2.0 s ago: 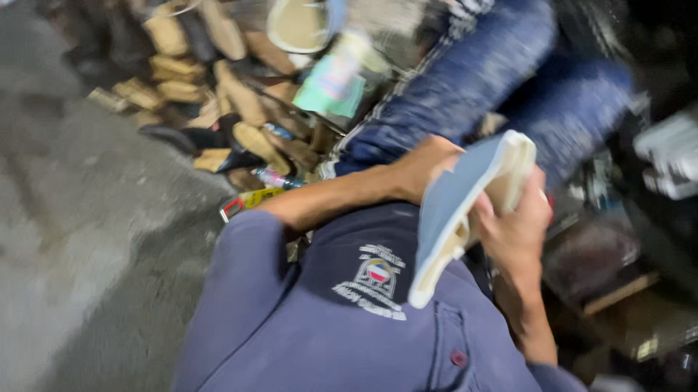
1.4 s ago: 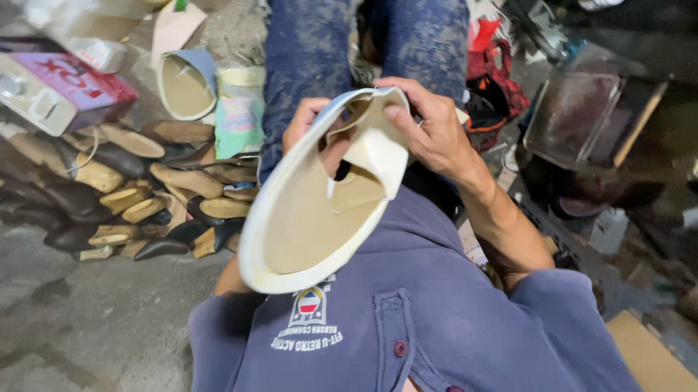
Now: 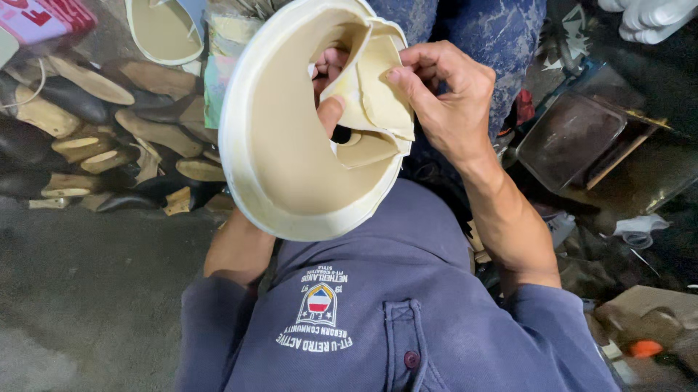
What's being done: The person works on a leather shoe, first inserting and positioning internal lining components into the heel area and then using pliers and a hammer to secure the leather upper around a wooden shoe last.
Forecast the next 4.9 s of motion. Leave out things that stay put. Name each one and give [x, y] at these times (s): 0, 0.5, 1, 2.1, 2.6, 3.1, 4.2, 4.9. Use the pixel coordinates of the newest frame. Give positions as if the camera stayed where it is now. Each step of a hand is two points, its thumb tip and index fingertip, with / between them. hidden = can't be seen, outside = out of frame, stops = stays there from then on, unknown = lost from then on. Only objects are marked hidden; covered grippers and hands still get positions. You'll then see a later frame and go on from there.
light blue shoe upper with beige lining: [313, 122] [306, 130] [346, 180] [369, 226] [383, 243] [383, 250] [369, 249] [371, 260]
cream heel stiffener: [382, 84] [379, 84] [405, 132] [423, 157] [416, 168] [413, 176] [420, 177] hidden
left hand: [279, 120]/[276, 103] [333, 99]/[333, 74] [361, 146]/[363, 116] [380, 185]/[376, 155] [383, 189]/[390, 158] [379, 182]/[382, 159] [369, 175]/[365, 154] [365, 184]/[369, 178]
right hand: [394, 67]/[401, 62] [390, 60]/[397, 55] [400, 84]/[414, 90] [409, 170]/[424, 168] [411, 191]/[417, 142] [418, 185]/[437, 189] [396, 225]/[428, 199] [410, 201]/[422, 184]

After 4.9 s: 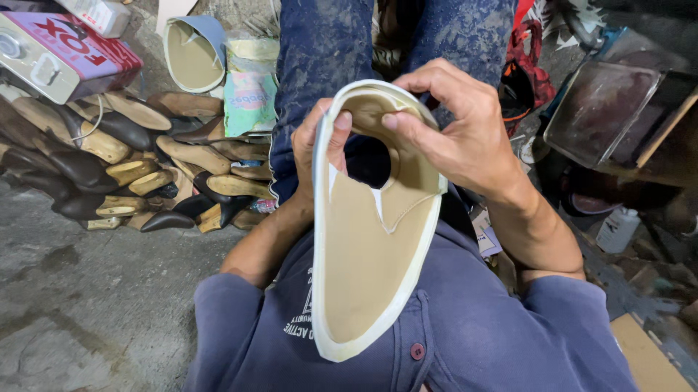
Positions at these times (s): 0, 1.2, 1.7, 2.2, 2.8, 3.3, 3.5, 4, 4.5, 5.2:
light blue shoe upper with beige lining: [373, 218] [389, 68] [402, 60] stops
metal tin with green plastic bag cover: [251, 89] [251, 89] [251, 89] [251, 89] [251, 89] [257, 65] [248, 59] [235, 58] outside outside
left hand: [346, 115]/[353, 117] outside outside [211, 107]/[201, 129] [249, 97]/[239, 119] [248, 62]/[235, 67] [245, 52]/[241, 74] [253, 55]/[218, 55] [216, 50]/outside [458, 92]/outside
right hand: [385, 112]/[396, 92] [471, 91]/[468, 79] [508, 4]/outside outside [529, 15]/outside [555, 40]/[570, 15] unknown

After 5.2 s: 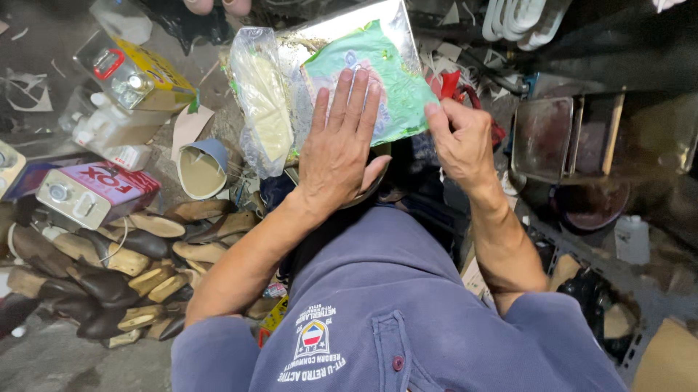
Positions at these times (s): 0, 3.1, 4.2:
metal tin with green plastic bag cover: [333, 87] hidden [311, 127]
cream half-moon toe stiffener: hidden [325, 93] [334, 104]
right hand: [429, 105]/[443, 136] [336, 122]/[326, 91] [343, 131]/[330, 110]

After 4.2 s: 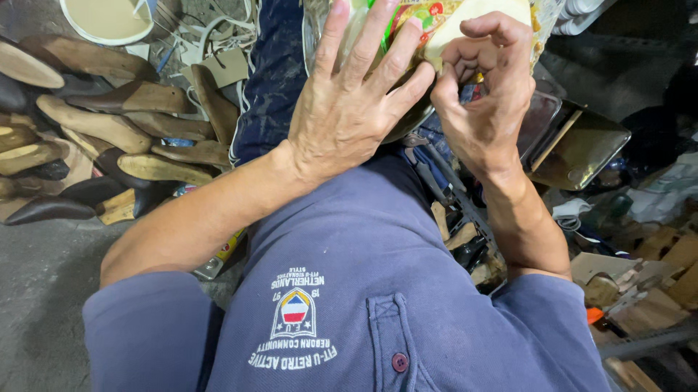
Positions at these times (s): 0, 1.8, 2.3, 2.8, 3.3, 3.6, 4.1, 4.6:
light blue shoe upper with beige lining: hidden [383, 120] [380, 88] [367, 65] [426, 122] [418, 132] [415, 98] [420, 82]
metal tin with green plastic bag cover: [420, 44] outside [178, 14] [176, 34] stops
left hand: [413, 78]/[428, 62] outside [123, 52]/[129, 48] [204, 10]/outside [438, 54]/[419, 95] [449, 69]/[408, 105] [407, 15]/[388, 51] [391, 83]/[391, 82]
right hand: [453, 68]/[474, 36] [512, 84]/[528, 20] [466, 100]/[467, 71] [445, 125]/[451, 95] [470, 105]/[490, 61] [459, 89]/[472, 70] [434, 130]/[439, 126] [397, 146]/[403, 128]

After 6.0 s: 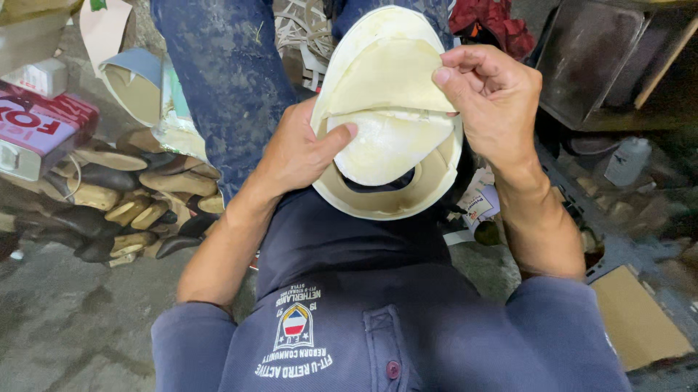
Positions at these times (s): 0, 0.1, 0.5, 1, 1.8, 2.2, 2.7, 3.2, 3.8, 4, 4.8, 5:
light blue shoe upper with beige lining: [387, 114] [387, 113] [387, 112] [392, 112] [383, 110] [378, 111] [381, 108] [388, 112] [393, 116] [388, 112] [371, 122] [377, 122]
cream half-moon toe stiffener: [390, 78] [391, 77] [390, 72] [397, 60] [389, 63] [386, 67] [384, 53] [393, 68] [399, 69] [385, 65] [373, 73] [381, 61]
left hand: [350, 126]/[360, 109] [351, 125]/[360, 109] [352, 126]/[361, 106] [361, 77]/[339, 106] [350, 56]/[318, 92] [351, 53]/[326, 86] [337, 77]/[334, 3] [332, 57]/[321, 106] [361, 129]/[374, 72] [349, 131]/[364, 103] [326, 124]/[354, 82] [329, 128]/[362, 97]
right hand: [439, 71]/[445, 62] [439, 70]/[445, 61] [439, 64]/[443, 57] [434, 62]/[451, 43] [353, 110]/[334, 110] [351, 145]/[334, 153] [427, 108]/[425, 99] [430, 96]/[450, 64] [421, 84]/[452, 29] [390, 113]/[411, 59] [387, 96]/[398, 76] [347, 124]/[356, 87]

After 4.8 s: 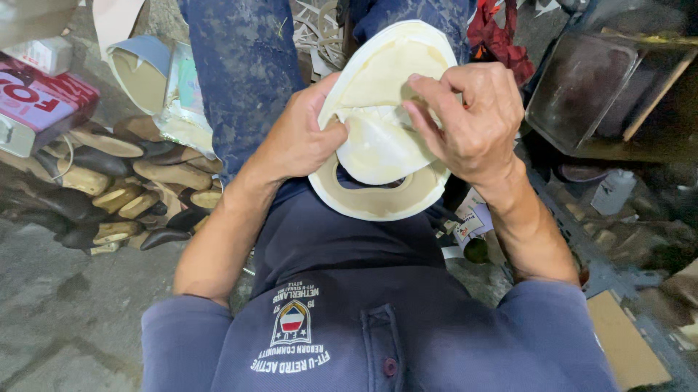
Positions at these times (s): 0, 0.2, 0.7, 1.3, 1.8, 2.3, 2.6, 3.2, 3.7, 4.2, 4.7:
light blue shoe upper with beige lining: [384, 122] [390, 123] [385, 116] [366, 116] [361, 116] [413, 126] [409, 118] [409, 119] [413, 117] [413, 118] [410, 112]
cream half-moon toe stiffener: [393, 74] [402, 63] [566, 44] [478, 77] [469, 81] [454, 114] [414, 86] [414, 81] [419, 77] [420, 73] [422, 67]
left hand: [339, 121]/[370, 83] [343, 125]/[378, 98] [331, 124]/[361, 102] [334, 117]/[343, 102] [322, 119]/[334, 97] [376, 121]/[393, 106] [375, 120]/[388, 94] [374, 125]/[386, 100] [389, 92]/[384, 111] [378, 88]/[376, 106] [371, 75]/[374, 108]
right hand: [403, 98]/[415, 79] [364, 120]/[375, 86] [625, 23]/[630, 0] [452, 111]/[468, 95] [476, 93]/[493, 54] [505, 110]/[521, 95] [459, 86]/[469, 73] [456, 81]/[464, 71] [457, 79]/[464, 69] [483, 71]/[518, 47] [392, 110]/[372, 106]

